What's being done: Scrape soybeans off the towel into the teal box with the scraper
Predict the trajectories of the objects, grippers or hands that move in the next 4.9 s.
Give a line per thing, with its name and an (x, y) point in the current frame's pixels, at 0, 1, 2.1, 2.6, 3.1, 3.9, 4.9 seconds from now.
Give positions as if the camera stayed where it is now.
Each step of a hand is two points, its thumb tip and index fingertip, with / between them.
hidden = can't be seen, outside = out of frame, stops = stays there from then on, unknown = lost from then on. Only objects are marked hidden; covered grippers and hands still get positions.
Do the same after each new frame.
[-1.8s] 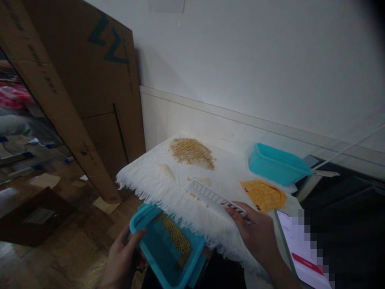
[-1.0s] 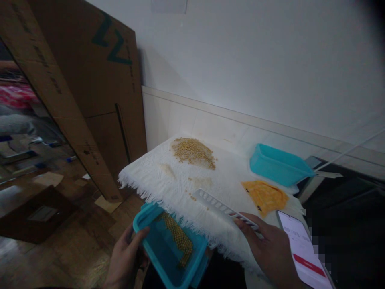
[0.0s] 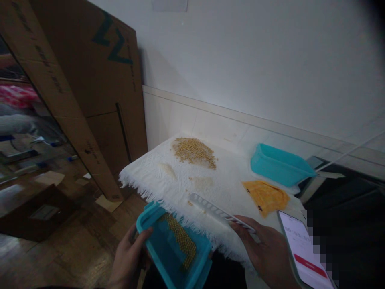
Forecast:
white slotted plastic scraper: (223, 217) (221, 216) (205, 181) (203, 189) (201, 209) (226, 184) (168, 163)
teal plastic box with soybeans: (174, 244) (174, 244) (169, 240) stops
left hand: (155, 224)/(153, 223) (153, 224)/(153, 224) (148, 221)/(146, 220) (147, 221)/(145, 222) (147, 221)/(145, 222) (150, 224)/(149, 228) (150, 223)/(150, 222)
right hand: (234, 222)/(227, 222) (232, 219)/(230, 226) (214, 183)/(214, 190) (215, 193)/(211, 195) (213, 210)/(205, 211) (231, 193)/(229, 193) (173, 175)/(172, 179)

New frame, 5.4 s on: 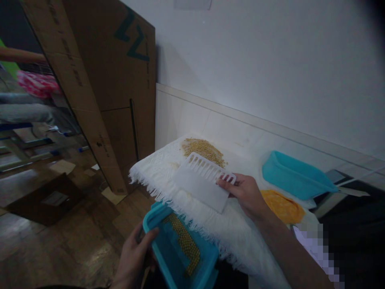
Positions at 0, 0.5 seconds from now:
white slotted plastic scraper: (203, 181) (185, 177)
right hand: (215, 179)/(214, 182) (193, 172)/(196, 174)

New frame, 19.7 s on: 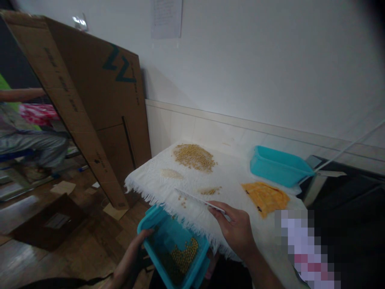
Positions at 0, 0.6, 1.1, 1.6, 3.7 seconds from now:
white slotted plastic scraper: (202, 205) (206, 219) (247, 205) (238, 202) (230, 225)
teal plastic box with soybeans: (174, 246) (174, 246) (177, 248) (178, 249) (182, 253)
small cluster of soybeans: (210, 191) (210, 191) (210, 191) (210, 191) (208, 204)
left hand: (152, 226)/(158, 228) (152, 225)/(158, 228) (155, 227)/(159, 231) (159, 230)/(162, 232) (156, 236)/(161, 235)
right hand: (212, 208)/(204, 205) (216, 222)/(206, 219) (258, 211)/(254, 208) (249, 212)/(242, 209) (243, 247)/(234, 237)

